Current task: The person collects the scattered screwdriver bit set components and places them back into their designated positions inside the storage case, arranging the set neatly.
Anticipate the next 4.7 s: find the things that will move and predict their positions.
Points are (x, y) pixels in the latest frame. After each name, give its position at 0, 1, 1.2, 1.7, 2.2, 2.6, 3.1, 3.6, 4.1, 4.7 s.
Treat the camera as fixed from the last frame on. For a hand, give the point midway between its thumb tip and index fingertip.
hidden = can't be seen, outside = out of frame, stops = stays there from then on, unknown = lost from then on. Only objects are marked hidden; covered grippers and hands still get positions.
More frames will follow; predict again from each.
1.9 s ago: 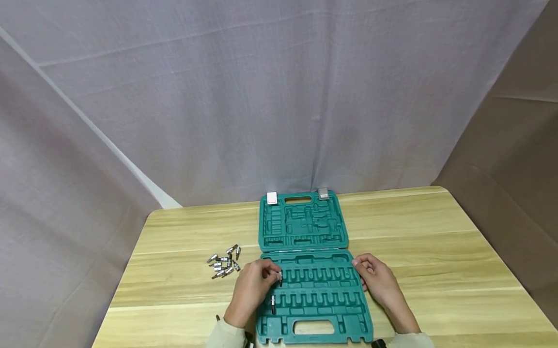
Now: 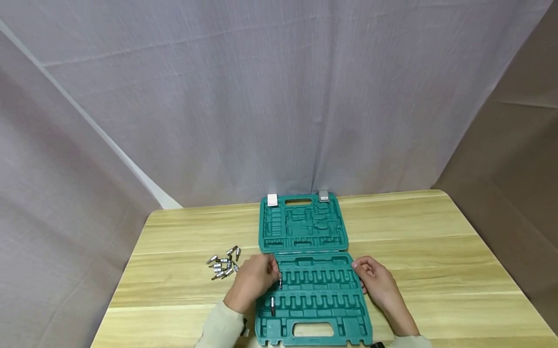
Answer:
chrome bit socket with dark tip: hidden (219, 326) (219, 326) (219, 326) (219, 326) (223, 328) (227, 326) (235, 311) stops
left hand: (286, 274) (265, 269) (259, 275) (246, 304) (233, 320) (237, 315) (239, 315) stops

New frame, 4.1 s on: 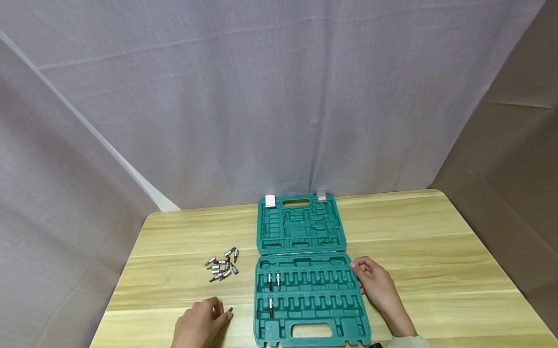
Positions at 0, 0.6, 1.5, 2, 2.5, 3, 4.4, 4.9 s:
chrome bit socket with dark tip: (228, 310) (229, 312) (235, 294) (241, 286) (249, 280) (257, 281) (281, 279) (287, 279)
left hand: (236, 315) (238, 312) (248, 292) (254, 285) (260, 279) (267, 276) (292, 272) (295, 273)

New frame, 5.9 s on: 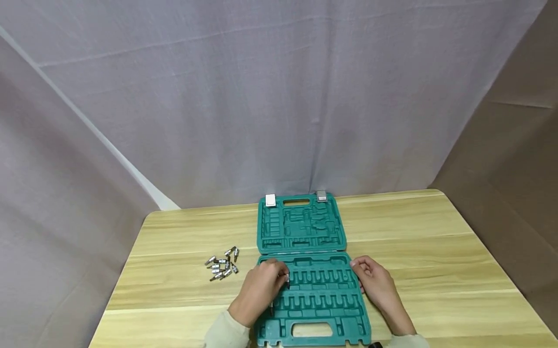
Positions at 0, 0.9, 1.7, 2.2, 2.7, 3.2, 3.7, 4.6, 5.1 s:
left hand: (298, 275) (295, 274) (295, 271) (257, 253) (245, 251) (249, 249) stops

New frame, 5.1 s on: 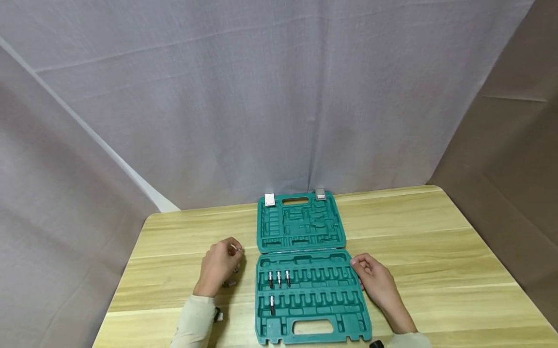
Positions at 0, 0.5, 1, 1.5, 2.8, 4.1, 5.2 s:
chrome bit socket with dark tip: (241, 254) (241, 264) (247, 279) (267, 289) (282, 296) (282, 300) (282, 301)
chrome bit socket with dark tip: hidden (232, 296) (230, 311) hidden (206, 339) stops
chrome bit socket with dark tip: hidden (222, 294) (217, 302) (211, 311) (205, 325) stops
left hand: (252, 250) (251, 256) (258, 273) (276, 280) (294, 290) stops

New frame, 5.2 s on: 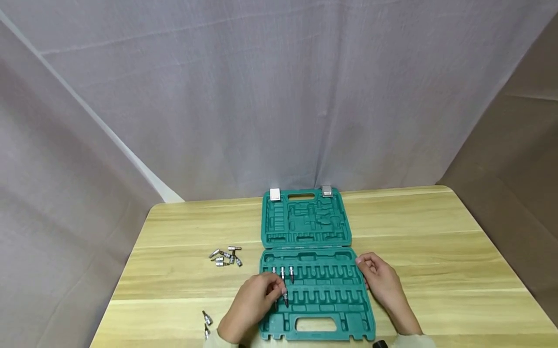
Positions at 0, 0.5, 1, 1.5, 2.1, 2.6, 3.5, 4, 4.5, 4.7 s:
chrome bit socket with dark tip: (208, 333) (208, 333) (208, 333) (208, 333) (208, 333) (208, 333) (208, 333) (212, 327) (221, 304) (227, 299)
left hand: (294, 289) (295, 296) (294, 293) (293, 293) (292, 291) (280, 286) (221, 311) (226, 326) (235, 302) (240, 297)

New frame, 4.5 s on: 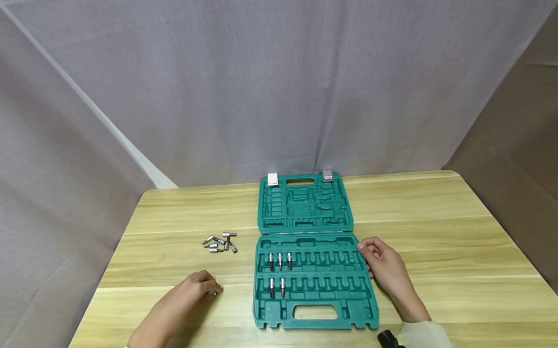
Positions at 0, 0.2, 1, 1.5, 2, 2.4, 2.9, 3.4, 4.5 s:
chrome bit socket with dark tip: (214, 293) (220, 288) (246, 254) (249, 244) (255, 239) (261, 234) (279, 247) (287, 251) (297, 255)
left hand: (229, 292) (234, 286) (260, 255) (257, 245) (257, 244) (272, 235) (289, 242) (296, 243) (307, 249)

